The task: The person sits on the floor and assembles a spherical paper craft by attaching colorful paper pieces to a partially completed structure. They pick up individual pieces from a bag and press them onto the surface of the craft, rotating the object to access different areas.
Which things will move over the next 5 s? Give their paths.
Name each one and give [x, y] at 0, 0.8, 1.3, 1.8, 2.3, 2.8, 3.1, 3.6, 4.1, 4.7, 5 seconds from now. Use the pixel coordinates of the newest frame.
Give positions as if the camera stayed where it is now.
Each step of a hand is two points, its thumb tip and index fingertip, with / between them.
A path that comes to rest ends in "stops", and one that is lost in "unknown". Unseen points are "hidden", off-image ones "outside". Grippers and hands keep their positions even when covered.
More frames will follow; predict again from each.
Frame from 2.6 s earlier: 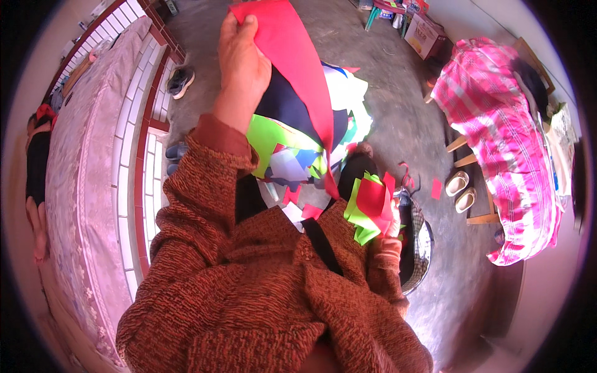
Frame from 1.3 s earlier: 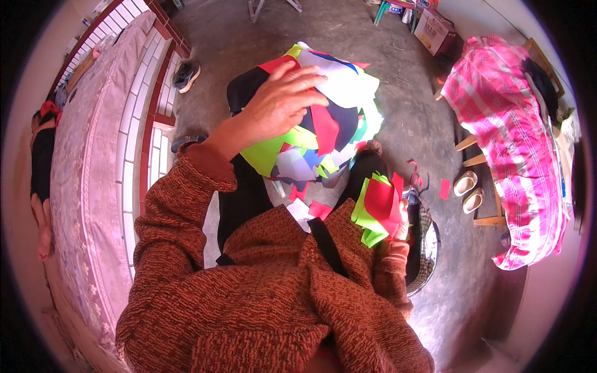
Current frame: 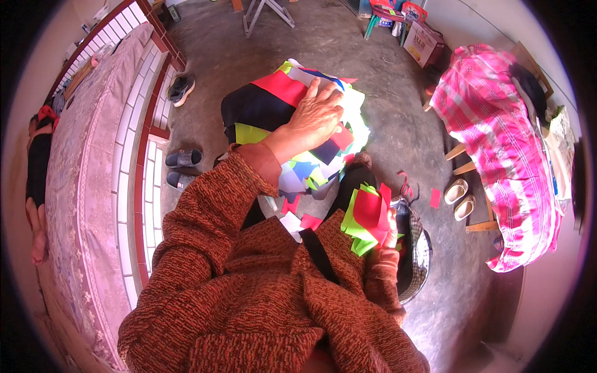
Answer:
red fabric piece: [373, 210] [373, 204] [367, 206] [361, 205] [342, 159] [342, 155] [325, 136] [324, 87] [294, 73] [299, 81] [299, 81]
left hand: [339, 126]/[337, 115] [343, 151]/[346, 131] [359, 202]/[369, 188] [355, 186]/[356, 187] [326, 151]/[334, 154] [343, 142]/[335, 142] [328, 114]/[323, 119] [298, 50]/[305, 52] [266, 50]/[267, 51] [344, 169]/[344, 157] [357, 206]/[355, 189]
right hand: [390, 213]/[380, 197] [390, 207]/[391, 196] [379, 208]/[379, 200] stops

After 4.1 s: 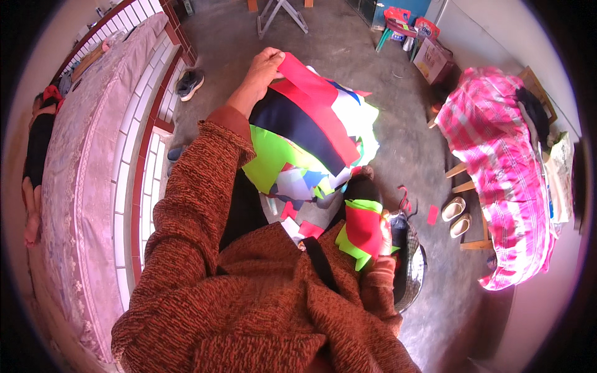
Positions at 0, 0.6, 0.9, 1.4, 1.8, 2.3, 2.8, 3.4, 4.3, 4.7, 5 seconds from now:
red and lime fabric pair: [364, 228] [366, 227] [367, 229] [366, 228] [362, 215] [360, 196] [365, 112] [337, 105] [354, 125] stops
large lime green fabric piece: [352, 247] [351, 248] [351, 248] [350, 248] [355, 242] hidden hidden [360, 231] [360, 231] [357, 223] [350, 214]
left hand: [283, 55]/[284, 56] [353, 180]/[354, 170] [360, 217]/[360, 201] [356, 213]/[351, 207] [348, 196]/[348, 194] [347, 175]/[346, 173] [352, 90]/[348, 82] [305, 79]/[308, 61] [364, 202]/[370, 176] [353, 197]/[354, 196] [346, 185]/[349, 183]

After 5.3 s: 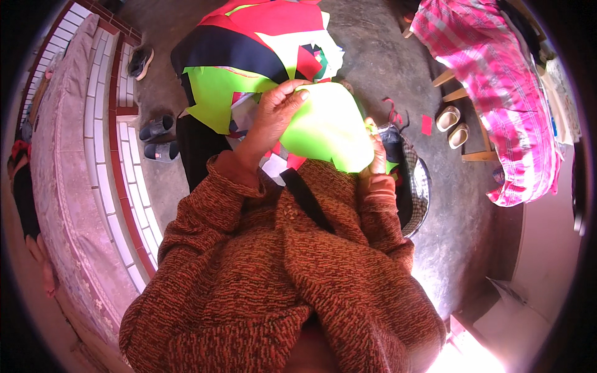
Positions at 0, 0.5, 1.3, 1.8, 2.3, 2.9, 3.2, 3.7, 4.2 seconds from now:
large lime green fabric piece: [326, 126] [323, 93] [240, 37] [240, 32] stops
small lime green fabric piece: hidden [356, 150] [355, 143] [350, 139] [344, 151] [326, 138] [324, 131] [289, 75] [232, 45]
left hand: [308, 95]/[315, 88] [308, 64]/[320, 59] [188, 60]/[180, 51] [237, 72]/[236, 58] [334, 136]/[333, 124] [308, 104]/[313, 108] [303, 100]/[309, 103] [239, 40]/[258, 32] [174, 38]/[168, 38]
right hand: [368, 133]/[368, 121] [367, 130]/[367, 120] [368, 132]/[368, 121] [362, 133]/[362, 112] [352, 142]/[353, 125] [358, 135]/[357, 124] [359, 134]/[358, 125] [364, 134]/[361, 124] [365, 134]/[363, 124]

